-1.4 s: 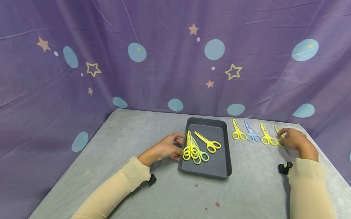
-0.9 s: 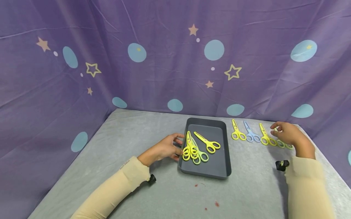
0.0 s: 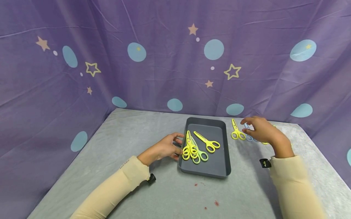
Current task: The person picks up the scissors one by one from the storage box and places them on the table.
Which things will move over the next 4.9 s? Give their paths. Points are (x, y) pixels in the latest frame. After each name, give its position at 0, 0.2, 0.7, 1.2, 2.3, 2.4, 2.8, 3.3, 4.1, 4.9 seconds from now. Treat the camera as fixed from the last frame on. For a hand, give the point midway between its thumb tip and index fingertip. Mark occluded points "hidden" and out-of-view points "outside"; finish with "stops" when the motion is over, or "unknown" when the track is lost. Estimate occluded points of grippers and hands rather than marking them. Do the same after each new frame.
right hand: (237, 128) (234, 129) (222, 134) (210, 137) (203, 148) (203, 148) (204, 149) (204, 149) (206, 149) (209, 142)

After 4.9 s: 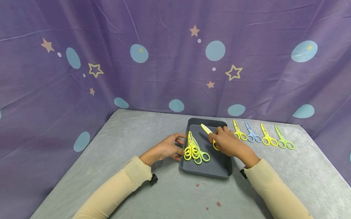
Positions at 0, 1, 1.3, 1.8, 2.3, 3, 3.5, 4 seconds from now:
yellow scissors: (212, 136) (238, 134) (240, 142) (242, 150) (242, 152) (242, 154) stops
right hand: (210, 142) (233, 144) (236, 149) (236, 159) (237, 159) (238, 155) (231, 144) (218, 141)

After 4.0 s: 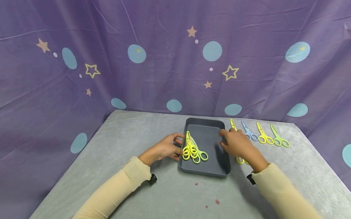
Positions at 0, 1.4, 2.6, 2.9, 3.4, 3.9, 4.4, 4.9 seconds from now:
yellow scissors: (189, 145) (190, 144) (198, 143) (197, 143) (197, 143) (198, 144) (199, 141) (202, 139)
yellow scissors: (189, 151) (189, 151) (198, 151) (198, 151) (198, 151) (200, 151) (200, 148) (200, 148)
light green scissors: (199, 153) hidden (200, 138) (199, 138) (199, 138) (199, 140) hidden hidden
right hand: (216, 140) (184, 153) (194, 151) (193, 150) (191, 151) (194, 151) (196, 149) (200, 147)

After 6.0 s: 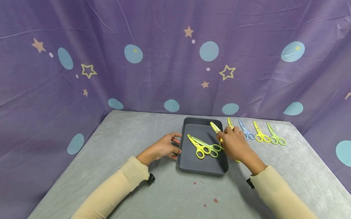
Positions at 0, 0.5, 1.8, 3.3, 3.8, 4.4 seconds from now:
yellow scissors: (219, 133) (229, 133) (252, 148) (254, 154) (256, 157) (256, 157)
right hand: (216, 141) (227, 141) (247, 152) (247, 153) (240, 146) (226, 140)

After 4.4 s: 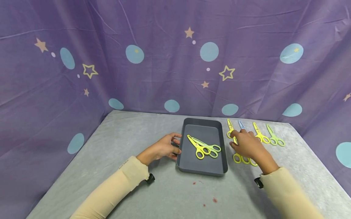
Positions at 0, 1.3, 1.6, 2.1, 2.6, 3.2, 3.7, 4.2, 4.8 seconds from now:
yellow scissors: (199, 148) (199, 148) (199, 148) (197, 147) (197, 147) (197, 148) (197, 147) (202, 142) (213, 137)
right hand: (226, 141) (200, 144) (196, 147) (191, 151) (192, 153) (193, 154) (194, 152) (198, 146) (209, 145)

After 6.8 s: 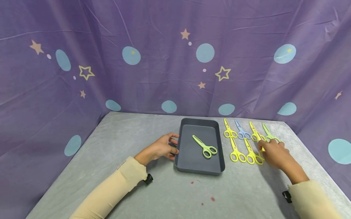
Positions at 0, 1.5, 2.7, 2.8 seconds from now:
yellow scissors: (263, 149) (265, 154) (269, 162) (269, 162)
right hand: (257, 153) (260, 158) (244, 144) (241, 143)

